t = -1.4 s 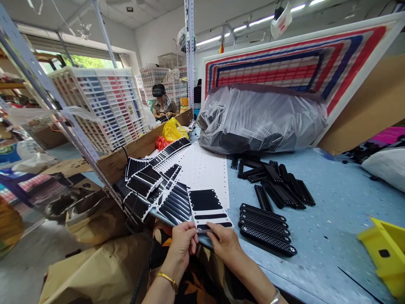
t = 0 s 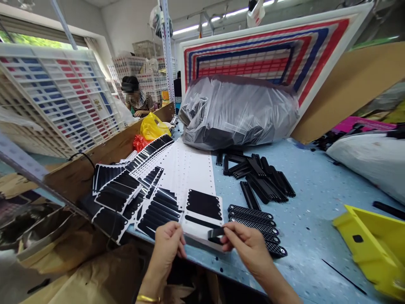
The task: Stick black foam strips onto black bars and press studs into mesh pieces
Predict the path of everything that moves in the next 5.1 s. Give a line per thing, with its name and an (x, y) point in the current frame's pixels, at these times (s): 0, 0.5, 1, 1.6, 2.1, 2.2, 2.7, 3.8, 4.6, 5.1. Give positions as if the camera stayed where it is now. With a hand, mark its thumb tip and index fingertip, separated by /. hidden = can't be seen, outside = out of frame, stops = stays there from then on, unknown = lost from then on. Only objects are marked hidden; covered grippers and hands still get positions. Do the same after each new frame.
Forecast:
white backing sheet with black strips: (202, 217) (195, 224) stops
black foam strip: (216, 233) (289, 267) (254, 278) (256, 270) (288, 251) (285, 256) (256, 247) (250, 243) (256, 246) (261, 245)
black foam strip: (202, 222) (190, 225) stops
black foam strip: (204, 213) (195, 220) stops
black bar with mesh top: (273, 250) (273, 250) (273, 250) (273, 250) (258, 248) (257, 249) (253, 251) (249, 247) (256, 250) (260, 248)
left hand: (185, 225)/(183, 236) (179, 229)/(174, 235) (245, 259)/(237, 259) (251, 261)/(248, 260) (233, 246)/(230, 239) (233, 245)/(233, 241) (236, 250)/(235, 239) (236, 248)/(236, 242) (238, 241)/(235, 242) (238, 242)/(235, 242)
right hand: (222, 227)/(222, 234) (297, 281)/(284, 271) outside/(277, 283) (258, 276)/(252, 284) (293, 257)/(284, 253) (288, 261)/(280, 261) (273, 259)/(260, 253) (266, 256)/(257, 260) (262, 262)/(257, 263) (263, 260)/(255, 257)

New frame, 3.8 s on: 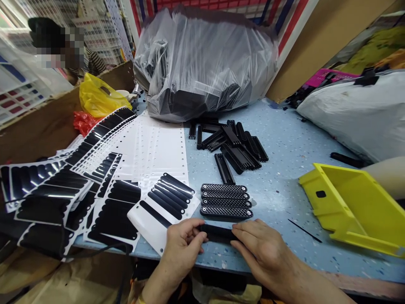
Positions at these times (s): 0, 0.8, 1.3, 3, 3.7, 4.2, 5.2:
white backing sheet with black strips: (163, 212) (163, 212) (163, 212) (171, 214) (158, 227) (159, 203) (140, 193)
black foam strip: (220, 232) (224, 236) (226, 236) (233, 241) stops
black foam strip: (156, 215) (156, 215) (156, 215) (164, 219) (149, 225) (181, 202) (236, 245)
black foam strip: (164, 206) (164, 206) (164, 206) (172, 208) (166, 199) (161, 192) (143, 188)
black bar with mesh top: (220, 236) (225, 240) (227, 240) (233, 244) stops
left hand: (207, 233)/(208, 223) (208, 226)/(207, 225) (209, 227)/(207, 225) (143, 210)/(145, 195) (143, 230)/(146, 201) (125, 206)/(128, 190) (214, 234)/(210, 218)

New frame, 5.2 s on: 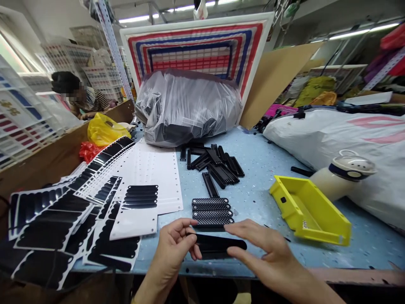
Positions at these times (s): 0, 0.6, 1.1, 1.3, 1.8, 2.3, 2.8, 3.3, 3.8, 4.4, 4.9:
black foam strip: (217, 242) (229, 220) (222, 228) (220, 228) (213, 227) stops
left hand: (199, 233)/(197, 223) (192, 228)/(190, 221) (196, 231)/(200, 227) (197, 236)/(200, 223) (196, 233)/(200, 225) (196, 232)/(199, 226) (197, 230)/(199, 228) (197, 221)/(197, 228) (198, 223)/(198, 225) (198, 230)/(201, 226) (198, 231)/(201, 226)
right hand: (235, 241)/(227, 231) (241, 223)/(233, 223) (232, 227)/(227, 228) (231, 229)/(225, 229) (228, 227)/(220, 225) (226, 227)/(218, 224) (226, 224)/(217, 225) (226, 225)/(220, 230) (226, 230)/(222, 235) (226, 231)/(225, 239) (225, 231)/(224, 238)

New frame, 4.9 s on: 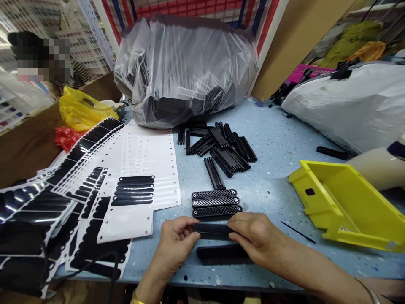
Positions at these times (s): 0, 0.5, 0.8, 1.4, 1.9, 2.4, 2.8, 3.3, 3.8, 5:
white backing sheet with black strips: (128, 209) (128, 209) (128, 209) (128, 209) (128, 209) (128, 209) (128, 209) (128, 209) (128, 209) (135, 203)
black foam strip: (215, 228) (220, 231) (223, 234) (225, 236) (227, 238) (228, 236) (231, 239) (226, 243) (229, 245) (216, 264)
black bar with mesh top: (215, 231) (220, 234) (223, 238) (225, 240) (226, 242) (228, 240) (231, 243) (226, 246) (229, 249) (215, 267)
left hand: (198, 233)/(201, 224) (199, 218)/(198, 225) (201, 224)/(198, 226) (202, 221)/(200, 229) (203, 221)/(200, 229) (202, 222)/(199, 229) (202, 222)/(199, 229) (204, 232)/(201, 229) (204, 236)/(201, 234) (126, 242)/(134, 215)
right hand: (232, 232)/(230, 240) (232, 231)/(230, 240) (233, 231)/(230, 238) (232, 232)/(227, 237) (233, 234)/(222, 230) (235, 232)/(224, 227) (261, 217)/(247, 213) (238, 233)/(239, 228) (244, 215)/(252, 233) (245, 212)/(241, 209)

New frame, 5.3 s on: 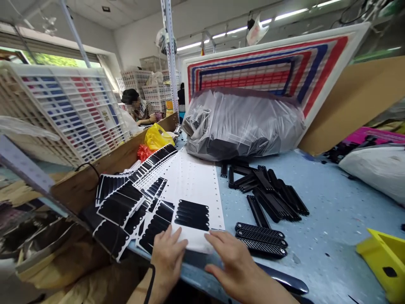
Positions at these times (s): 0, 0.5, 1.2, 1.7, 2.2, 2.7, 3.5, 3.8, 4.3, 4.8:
white backing sheet with black strips: (191, 225) (194, 241) (204, 239) (207, 243) (205, 248) (200, 237) (200, 235) (201, 239) (199, 200) (191, 199)
black foam strip: (191, 225) (195, 239) hidden hidden hidden (200, 231) (198, 233) (195, 231) (138, 204) (233, 257)
left hand: (177, 247)/(187, 242) (180, 238)/(180, 242) (197, 245)/(201, 250) (204, 246)/(206, 254) (203, 244)/(208, 248) (179, 231)/(180, 228) (205, 243)/(206, 230) (204, 239)/(215, 245) (135, 204)/(136, 207) (220, 242)/(225, 248)
right hand: (216, 259)/(205, 242) (210, 275)/(197, 259) (200, 237)/(204, 252) (205, 248)/(206, 254) (205, 246)/(206, 255) (219, 237)/(228, 254) (203, 239)/(211, 251) (202, 241)/(210, 252) (212, 197)/(216, 206) (246, 263)/(252, 299)

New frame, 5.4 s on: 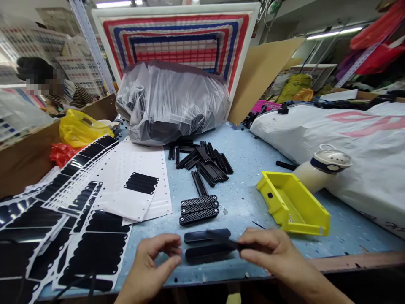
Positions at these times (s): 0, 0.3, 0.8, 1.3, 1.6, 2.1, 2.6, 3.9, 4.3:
black foam strip: (225, 241) (217, 223) (215, 209) (209, 223) (205, 223) stops
black bar with mesh top: (199, 216) (199, 216) (199, 220) (205, 228) stops
left hand: (182, 256)/(181, 240) (187, 238)/(192, 235) (183, 226)/(187, 223) (186, 229)/(191, 221) (187, 229)/(191, 221) (187, 228)/(192, 221) (187, 226)/(191, 220) (190, 219)/(189, 225) (190, 219)/(189, 225)
right hand: (237, 254)/(233, 252) (226, 233)/(223, 233) (224, 215)/(220, 215) (224, 223)/(216, 220) (219, 222)/(211, 220) (218, 222)/(209, 222) (218, 224)/(213, 230) (218, 226)/(210, 222) (218, 228)/(210, 223)

